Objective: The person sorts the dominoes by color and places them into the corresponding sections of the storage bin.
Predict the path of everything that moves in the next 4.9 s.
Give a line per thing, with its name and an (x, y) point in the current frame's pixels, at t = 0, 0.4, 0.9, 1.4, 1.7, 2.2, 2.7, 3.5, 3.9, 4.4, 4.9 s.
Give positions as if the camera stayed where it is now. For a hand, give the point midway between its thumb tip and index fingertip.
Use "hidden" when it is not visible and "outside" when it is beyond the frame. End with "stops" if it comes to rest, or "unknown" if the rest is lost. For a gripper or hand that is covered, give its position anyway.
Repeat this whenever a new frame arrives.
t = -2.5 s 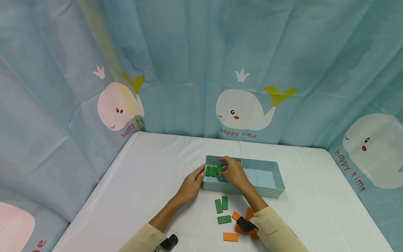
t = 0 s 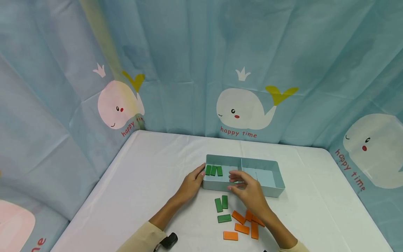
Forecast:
green domino: (225, 202) (225, 202) (225, 202) (225, 202) (224, 201) (225, 201) (224, 201) (225, 193) (226, 187) (225, 180) (223, 174)
right hand: (224, 182) (223, 189) (220, 197) (220, 201) (219, 202) (219, 203) (219, 203) (221, 194) (222, 189) (221, 180) (219, 173)

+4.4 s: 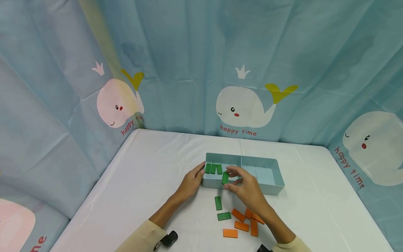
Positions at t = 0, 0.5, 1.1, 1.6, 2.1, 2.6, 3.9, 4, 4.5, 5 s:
green domino: (225, 178) (223, 172) (219, 170) (218, 170) (215, 170) (212, 172) (207, 176) stops
right hand: (221, 179) (219, 171) (216, 169) (214, 168) (210, 169) (208, 170) (206, 170) (207, 170) (211, 167) (214, 169)

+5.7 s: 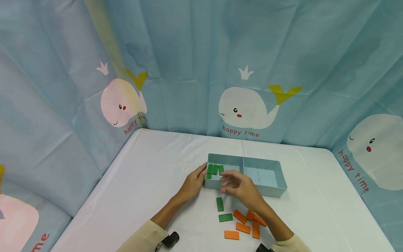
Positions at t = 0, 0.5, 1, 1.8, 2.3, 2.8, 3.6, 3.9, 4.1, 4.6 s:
green domino: (220, 204) (220, 204) (220, 204) (220, 204) (220, 203) (219, 202) (218, 200) (218, 196) (220, 192) (222, 183)
right hand: (216, 183) (216, 192) (215, 198) (214, 203) (214, 204) (213, 203) (213, 200) (213, 196) (215, 191) (218, 182)

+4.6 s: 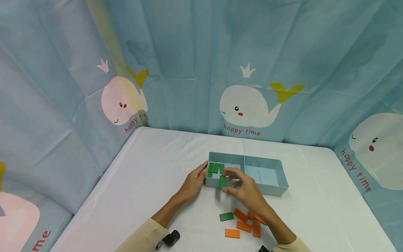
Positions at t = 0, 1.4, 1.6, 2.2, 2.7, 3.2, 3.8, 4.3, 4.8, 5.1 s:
green domino: (223, 182) (221, 170) (221, 169) (219, 170) (218, 172) (216, 174) stops
right hand: (218, 181) (217, 168) (217, 167) (214, 168) (213, 170) (212, 172) (212, 171) (213, 169) (215, 171) (215, 175)

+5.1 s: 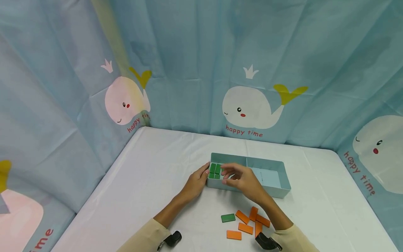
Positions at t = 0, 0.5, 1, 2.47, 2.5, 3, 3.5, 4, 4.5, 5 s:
green domino: (228, 218) (228, 218) (228, 218) (227, 212) (227, 212) (226, 210) (226, 208) (227, 201) (230, 189) (231, 182)
right hand: (217, 176) (218, 189) (218, 202) (221, 212) (221, 212) (220, 211) (220, 208) (221, 200) (225, 188) (227, 181)

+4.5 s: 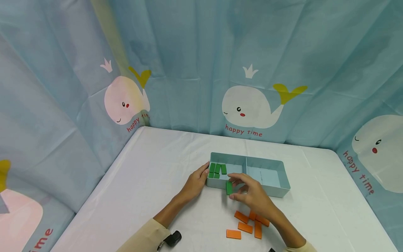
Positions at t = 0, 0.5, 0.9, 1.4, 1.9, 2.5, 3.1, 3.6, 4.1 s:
green domino: (229, 188) (231, 182) (230, 177) (229, 172) (227, 168) (225, 170) (224, 173) (223, 176) (223, 176)
right hand: (224, 188) (226, 181) (226, 177) (225, 171) (223, 167) (221, 170) (220, 172) (220, 172) (223, 169)

